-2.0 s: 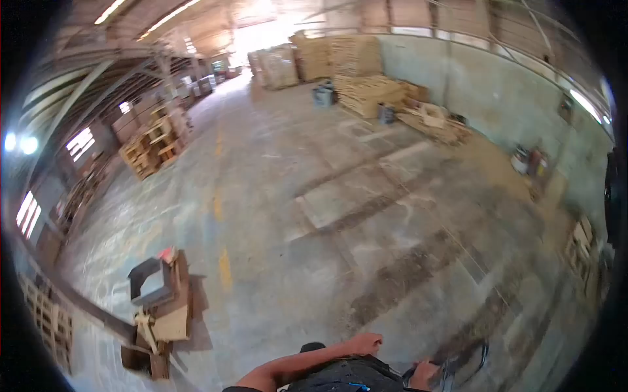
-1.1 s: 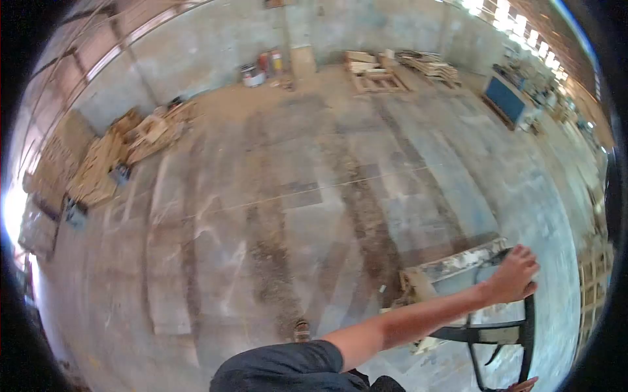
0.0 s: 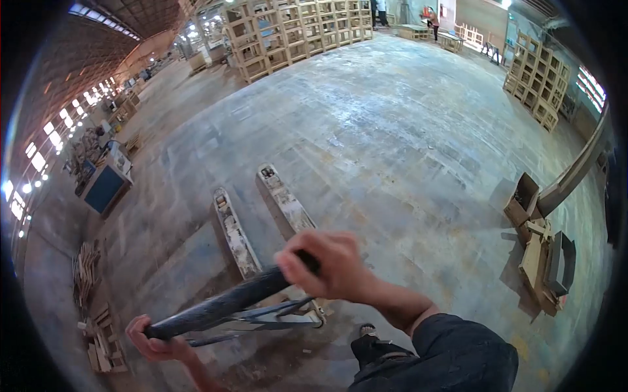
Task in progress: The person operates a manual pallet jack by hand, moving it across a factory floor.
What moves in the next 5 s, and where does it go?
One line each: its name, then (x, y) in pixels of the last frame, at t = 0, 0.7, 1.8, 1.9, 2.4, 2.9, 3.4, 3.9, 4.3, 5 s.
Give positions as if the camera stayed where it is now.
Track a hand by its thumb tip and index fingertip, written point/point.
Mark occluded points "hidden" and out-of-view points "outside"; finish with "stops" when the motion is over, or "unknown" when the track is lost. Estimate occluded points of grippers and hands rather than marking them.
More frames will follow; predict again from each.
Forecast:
manual pallet jack with black handle: (275, 279) (227, 130) (197, 85) (189, 83) (181, 78) (175, 82) (169, 79) (174, 76) (176, 75) (171, 68)
left hand: (147, 340)/(149, 323) (154, 128)/(154, 132) (172, 78)/(170, 83) (169, 76)/(167, 81) (165, 74)/(165, 77) (159, 78)/(159, 80) (160, 73)/(160, 76) (166, 66)/(167, 68) stops
right hand: (280, 256)/(295, 259) (223, 83)/(229, 88) (188, 63)/(193, 65) (184, 63)/(189, 65) (180, 62)/(183, 63) (175, 67)/(176, 67) (172, 66)/(175, 67) (180, 58)/(182, 59) (184, 54)/(186, 55) (178, 55)/(178, 56)

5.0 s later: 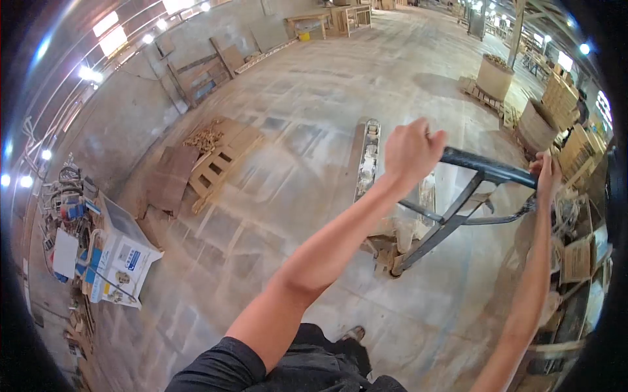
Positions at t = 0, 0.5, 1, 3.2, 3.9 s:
manual pallet jack with black handle: (417, 225) (414, 98) (414, 54) (421, 24) (408, 31)
left hand: (439, 131)/(424, 145) (405, 42)/(399, 48) (399, 25)/(397, 28) (405, 12)/(402, 12) (391, 38)/(391, 39)
right hand: (546, 153)/(538, 156) (486, 60)/(483, 64) (450, 34)/(450, 39) (427, 12)/(426, 14) (422, 42)/(426, 45)

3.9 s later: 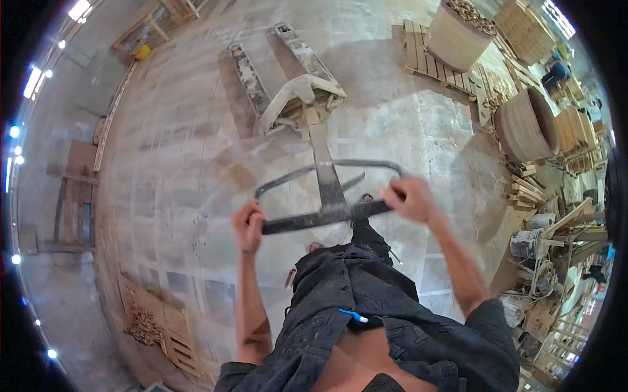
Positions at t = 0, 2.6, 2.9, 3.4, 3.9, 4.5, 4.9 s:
manual pallet jack with black handle: (306, 113) hidden outside outside outside outside outside

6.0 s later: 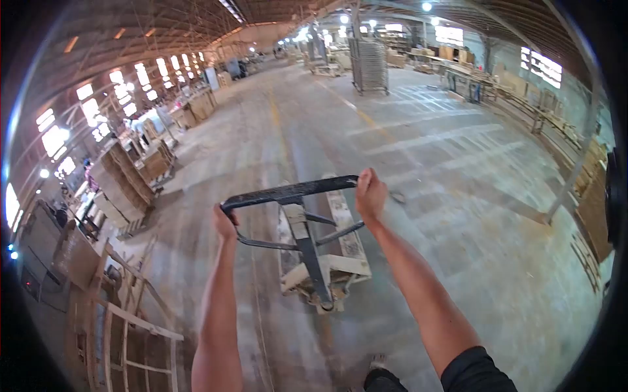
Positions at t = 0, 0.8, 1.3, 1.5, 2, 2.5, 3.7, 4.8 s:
manual pallet jack with black handle: (316, 253) (291, 131) (284, 104) (286, 99) (282, 86) (285, 78) (286, 69) (273, 69)
left hand: (213, 203)/(228, 210) (261, 115)/(262, 117) (271, 79)/(269, 82) (273, 77)/(271, 82) (272, 71)/(270, 74) (280, 66)/(278, 69) (282, 59)/(281, 62) (271, 59)/(270, 61)
right hand: (365, 171)/(363, 178) (323, 88)/(324, 93) (301, 73)/(304, 76) (299, 74)/(302, 77) (293, 68)/(296, 70) (297, 60)/(299, 62) (295, 56)/(297, 58) (282, 57)/(283, 58)

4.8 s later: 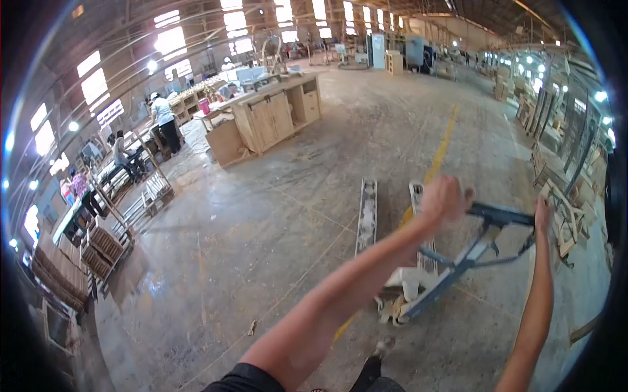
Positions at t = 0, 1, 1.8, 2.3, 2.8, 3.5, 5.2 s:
manual pallet jack with black handle: (422, 267) (407, 111) (402, 87) (391, 77) (385, 68) (373, 68) (354, 56)
left hand: (470, 191)/(450, 197) (402, 80)/(399, 85) (399, 64)/(397, 67) (389, 59)/(386, 62) (381, 55)/(379, 56) (371, 52)/(370, 54) (346, 48)/(345, 49)
right hand: (540, 193)/(537, 201) (438, 88)/(440, 94) (425, 69)/(425, 72) (410, 62)/(411, 66) (396, 57)/(397, 60) (390, 56)/(391, 59) (354, 48)/(355, 49)

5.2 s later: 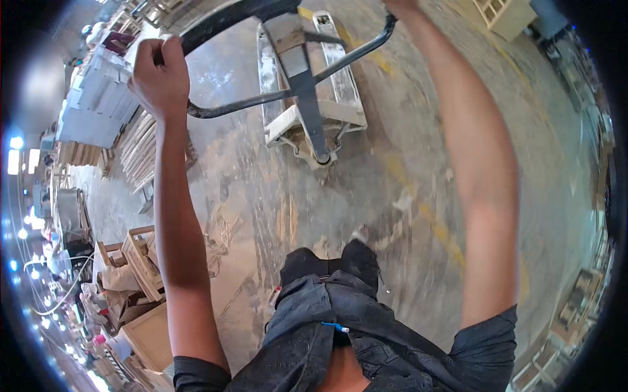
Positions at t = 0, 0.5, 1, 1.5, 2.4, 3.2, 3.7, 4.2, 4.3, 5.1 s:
manual pallet jack with black handle: (309, 103) outside outside outside outside outside outside outside outside outside
left hand: (169, 28)/(165, 39) outside outside outside outside outside outside outside stops

